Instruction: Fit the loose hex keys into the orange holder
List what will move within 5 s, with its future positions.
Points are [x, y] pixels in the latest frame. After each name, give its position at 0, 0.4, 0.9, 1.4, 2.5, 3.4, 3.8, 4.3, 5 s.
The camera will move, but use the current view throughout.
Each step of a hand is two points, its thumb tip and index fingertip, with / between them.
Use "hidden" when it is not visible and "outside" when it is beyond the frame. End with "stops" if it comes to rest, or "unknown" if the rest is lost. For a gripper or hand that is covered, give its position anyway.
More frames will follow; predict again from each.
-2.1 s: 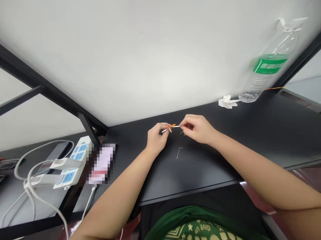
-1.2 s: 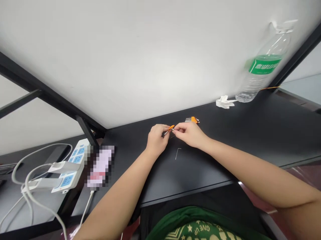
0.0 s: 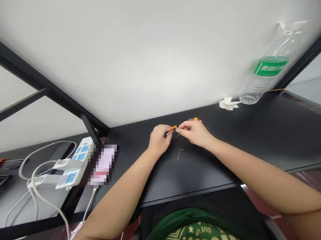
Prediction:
silver hex key: hidden hidden hidden hidden [183, 133] [183, 133] [179, 130] [178, 129] [175, 132]
left hand: [172, 131]/[172, 131] [171, 131]/[171, 131] [171, 132]/[172, 131] [171, 132]/[173, 133] [169, 129]/[170, 126] [166, 129]/[167, 124] [167, 131]/[170, 124] [169, 132]/[175, 129] [170, 133]/[172, 127]
right hand: [176, 131]/[179, 133] [177, 128]/[181, 130] [178, 125]/[180, 127] [178, 130]/[180, 133] [183, 151]/[181, 153] [193, 137]/[191, 137] [185, 134]/[184, 134] [179, 129]/[177, 126] [176, 129]/[176, 130]

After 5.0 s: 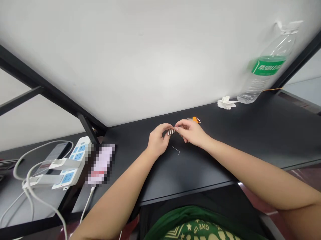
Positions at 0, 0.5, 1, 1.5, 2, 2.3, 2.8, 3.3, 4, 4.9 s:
slim silver hex key: hidden hidden hidden [182, 132] [179, 129] [175, 130] [177, 131] [177, 129] [178, 127] [181, 127]
left hand: [168, 132]/[170, 127] [171, 128]/[169, 125] [175, 132]/[173, 124] [172, 131]/[167, 120] [171, 131]/[168, 120] [171, 132]/[169, 121] [172, 133]/[173, 123] [173, 134]/[174, 124] stops
right hand: [174, 129]/[174, 130] [175, 130]/[179, 135] [174, 130]/[171, 135] [189, 129]/[184, 129] [186, 132]/[185, 132] [180, 135]/[177, 132] [180, 133]/[179, 130] [176, 125]/[182, 128] [180, 121]/[183, 126] [181, 126]/[182, 129]

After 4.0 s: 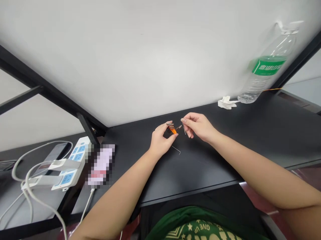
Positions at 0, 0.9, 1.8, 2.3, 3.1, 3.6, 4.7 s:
small silver hex key: [185, 131] hidden hidden hidden hidden [182, 130] [176, 129]
right hand: [181, 120]/[184, 125] [182, 126]/[183, 129] [180, 127]/[177, 130] [178, 129]/[176, 134] [174, 131]/[179, 137] [186, 131]/[183, 131] [179, 127]/[175, 130]

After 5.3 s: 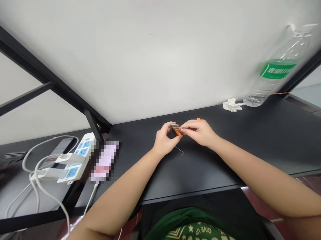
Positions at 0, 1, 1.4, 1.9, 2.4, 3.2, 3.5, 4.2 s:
orange hex key holder: [178, 132] [178, 131] [175, 130] [174, 129] [175, 130] [179, 132] [177, 131] [165, 127]
tiny thin hex key: [180, 149] [180, 149] [180, 149] [181, 143] [179, 132] hidden hidden hidden
bunch of silver hex keys: [194, 121] [194, 121] [194, 121] [194, 121] [194, 121] [194, 121] [194, 121] [188, 125]
left hand: [182, 136]/[177, 125] [179, 136]/[178, 125] [177, 133]/[173, 121] [176, 131]/[172, 120] [176, 132]/[174, 121] [178, 134]/[177, 123] [179, 134]/[177, 123] [167, 129]/[164, 120]
right hand: [183, 130]/[179, 131] [181, 134]/[182, 134] [179, 137]/[185, 139] [187, 145]/[186, 146] [185, 137]/[184, 136] [179, 126]/[181, 130] [178, 128]/[184, 134] [195, 121]/[197, 123]

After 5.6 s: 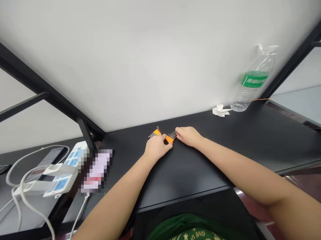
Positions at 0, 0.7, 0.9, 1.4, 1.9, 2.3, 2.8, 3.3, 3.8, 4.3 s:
left hand: [170, 143]/[165, 144] [168, 140]/[163, 142] [169, 140]/[163, 143] [170, 140]/[165, 142] [170, 142]/[166, 142] [173, 143]/[171, 136] [171, 140]/[170, 133] [171, 141]/[169, 136] [174, 143]/[170, 139] [172, 142]/[167, 141]
right hand: [177, 133]/[179, 135] [186, 127]/[184, 127] [185, 128]/[180, 127] [186, 128]/[180, 128] [183, 132]/[178, 130] [172, 135]/[172, 134] [174, 132]/[172, 130] [176, 131]/[175, 129] [179, 131]/[179, 130] [183, 128]/[181, 127]

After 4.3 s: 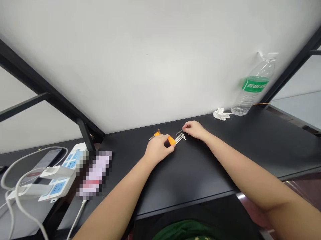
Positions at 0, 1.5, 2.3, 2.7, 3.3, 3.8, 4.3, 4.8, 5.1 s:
orange hex key holder: [172, 141] [172, 140] [172, 141] [171, 140] [167, 137] [166, 138] [168, 140] [170, 143] [167, 140]
left hand: [173, 145]/[169, 144] [174, 145]/[170, 143] [174, 145]/[170, 144] [172, 145]/[170, 141] [168, 143]/[168, 135] [168, 140]/[167, 139] [170, 141]/[170, 141] [174, 145]/[174, 141] [169, 141]/[170, 137]
right hand: [185, 131]/[183, 130] [184, 133]/[183, 133] [186, 131]/[184, 132] [183, 134]/[179, 136] [184, 140]/[182, 142] [184, 137]/[181, 139] [181, 136]/[178, 139] [179, 143]/[177, 145] [183, 141]/[181, 142]

